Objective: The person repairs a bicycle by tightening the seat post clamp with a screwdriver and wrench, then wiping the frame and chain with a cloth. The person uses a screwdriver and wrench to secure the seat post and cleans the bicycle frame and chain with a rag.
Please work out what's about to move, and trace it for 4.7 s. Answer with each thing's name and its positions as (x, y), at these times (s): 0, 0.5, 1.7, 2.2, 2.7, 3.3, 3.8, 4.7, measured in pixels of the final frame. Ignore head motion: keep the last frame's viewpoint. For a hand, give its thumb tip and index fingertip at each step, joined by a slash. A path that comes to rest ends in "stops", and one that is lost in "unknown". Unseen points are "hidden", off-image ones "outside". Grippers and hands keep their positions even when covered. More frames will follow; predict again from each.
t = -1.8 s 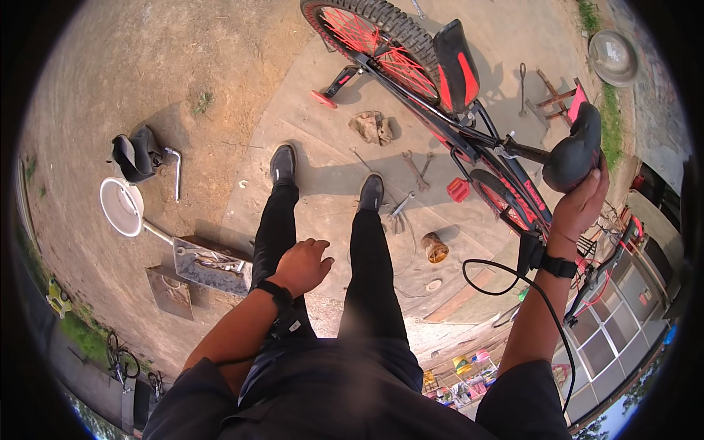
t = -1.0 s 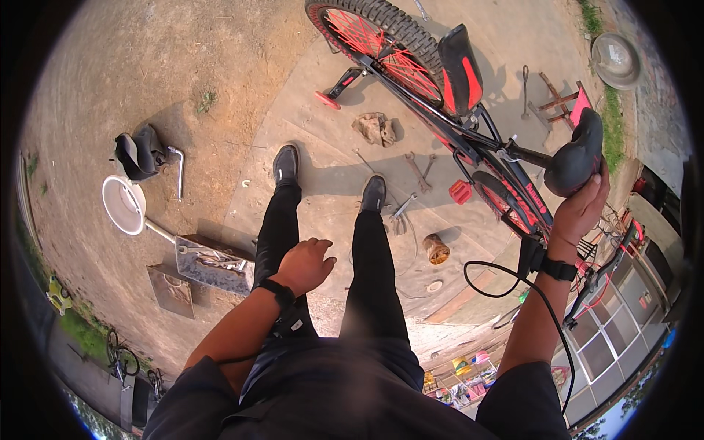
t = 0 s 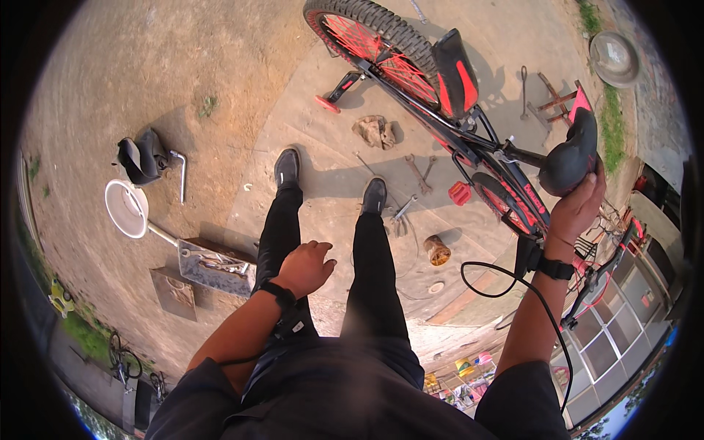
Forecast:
left hand: (332, 263)/(328, 248) (318, 257)/(314, 241) (276, 86)/(275, 72) outside unknown
right hand: (592, 175)/(596, 156) (583, 172)/(591, 154) (560, 169)/(571, 161) (546, 163)/(558, 179) (533, 162)/(549, 178) (547, 112)/(542, 146) (576, 81)/(562, 97) (604, 103)/(592, 100)

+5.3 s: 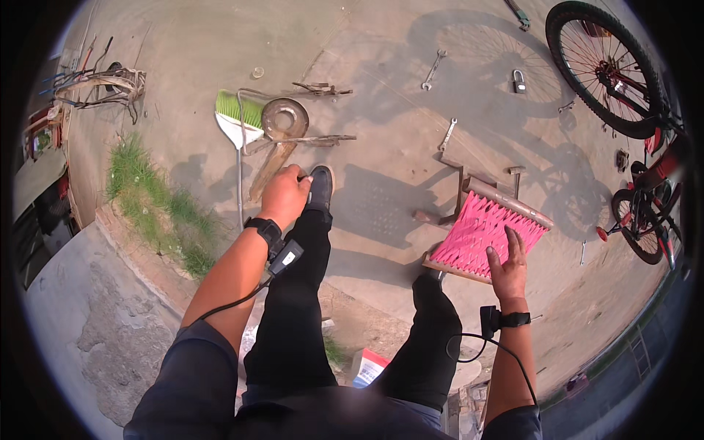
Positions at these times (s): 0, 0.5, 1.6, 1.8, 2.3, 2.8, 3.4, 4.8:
small metal screw: hidden hidden (461, 305) (491, 356) (538, 377) (593, 307) hidden hidden
left hand: (309, 179)/(301, 179) (328, 102)/(323, 101) (457, 294)/(455, 296) (493, 347)/(490, 348) (529, 354)/(515, 358) (395, 174)/(385, 202) outside outside
right hand: (488, 251)/(508, 226) (466, 246)/(494, 221) (462, 314)/(471, 296) (493, 364)/(499, 352) (535, 381)/(538, 375) (590, 314)/(593, 295) outside outside

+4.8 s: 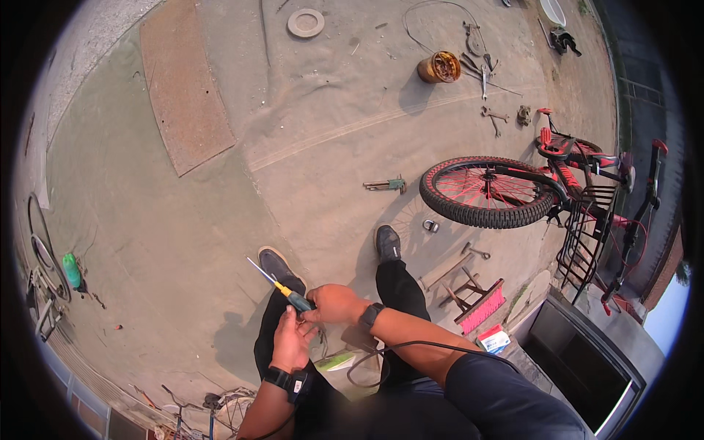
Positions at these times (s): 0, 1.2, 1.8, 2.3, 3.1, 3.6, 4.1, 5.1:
green and yellow screwdriver: (285, 290) outside outside outside (563, 30) (561, 60) (553, 93) hidden
small metal screw: hidden (565, 3) (609, 35) (626, 52) (624, 105) (601, 121) (577, 140) hidden
right hand: (306, 316)/(315, 306) (569, 2)/(560, 1) (607, 32)/(605, 30) (630, 60)/(629, 59) (625, 108)/(624, 107) (601, 123)/(600, 123) (576, 141)/(577, 141) (547, 146)/(548, 145)

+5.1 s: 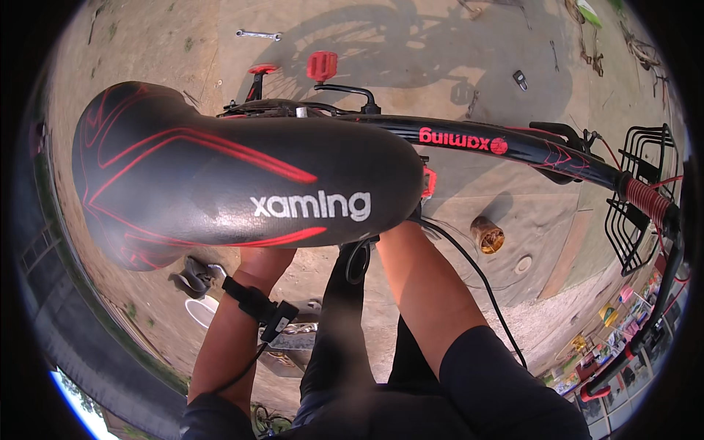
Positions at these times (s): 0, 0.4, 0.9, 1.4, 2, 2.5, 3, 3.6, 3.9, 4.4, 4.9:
left hand: (298, 218)/(293, 199) (298, 208)/(297, 186) (307, 195)/(307, 169) (301, 193)/(299, 169) (303, 197)/(302, 171) (305, 197)/(302, 171) (301, 184)/(294, 173) (312, 193)/(308, 180) (314, 190)/(303, 176) (305, 177)/(286, 159) (300, 182)/(280, 173)
right hand: (356, 145)/(346, 144) (355, 144)/(344, 144) (357, 141)/(347, 143) (361, 152)/(376, 150) (358, 152)/(370, 144) (358, 150)/(369, 145) (358, 150)/(369, 141) (356, 148)/(368, 141) (355, 148)/(366, 144) stops

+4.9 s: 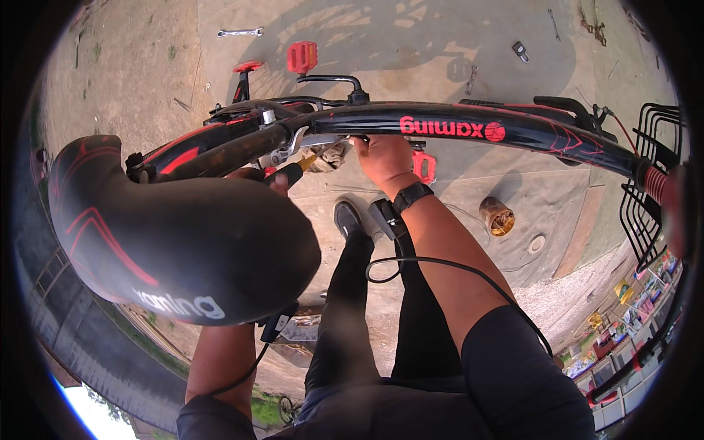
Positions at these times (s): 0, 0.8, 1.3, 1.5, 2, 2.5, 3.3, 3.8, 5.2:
green and yellow screwdriver: (305, 164) (314, 161) (311, 159) (312, 160) (315, 159) (316, 158) (292, 166) (284, 177) (291, 253)
left hand: (284, 186)/(263, 178) (297, 187)/(274, 165) (291, 187)/(268, 168) (295, 190)/(273, 171) (299, 188)/(279, 167) (303, 185)/(282, 168) (262, 179)/(247, 174) (248, 195)/(241, 192) (264, 261)/(258, 256)
right hand: (351, 140)/(359, 138) (354, 142)/(359, 136) (352, 140)/(358, 133) (352, 139)/(358, 133) (350, 141)/(360, 138) (350, 140)/(360, 137) (352, 143)/(361, 138) (352, 142)/(361, 137) (375, 234)/(369, 230)

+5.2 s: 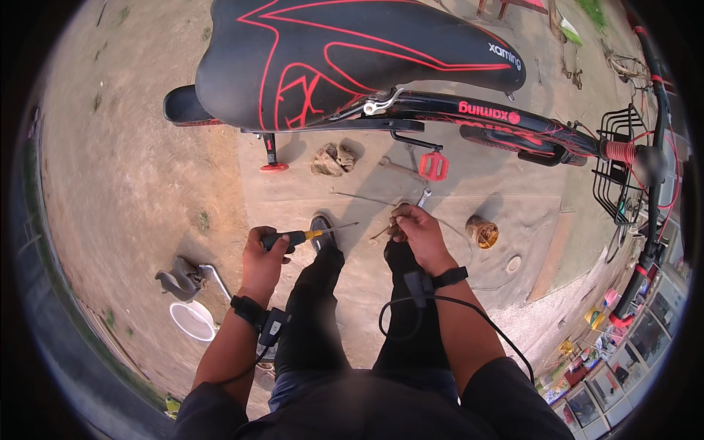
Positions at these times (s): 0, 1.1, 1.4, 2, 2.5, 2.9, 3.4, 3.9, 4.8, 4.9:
green and yellow screwdriver: (311, 234) hidden hidden (364, 170) stops
small metal screw: hidden hidden hidden hidden hidden (440, 131) hidden hidden (246, 277) hidden
black bicycle chain guard: (357, 126) (377, 127) (372, 128) (380, 142) (387, 143) (376, 142) (394, 135) (400, 125) (289, 135) (289, 135)
left hand: (286, 236)/(277, 233) (365, 199)/(366, 193) (360, 196)/(361, 187) (377, 145)/(379, 132) (374, 139)/(376, 127) (375, 139)/(377, 125) (373, 136)/(375, 119) (360, 144)/(360, 121) (229, 357)/(224, 346) (213, 355)/(209, 344)
right hand: (398, 218)/(392, 215) (409, 140)/(415, 119) (402, 135)/(408, 118) (403, 146)/(410, 133) (407, 137)/(412, 126) (438, 130)/(438, 129) (441, 135)/(435, 128) (444, 147)/(441, 139) (242, 277)/(254, 270) (212, 265)/(225, 261)

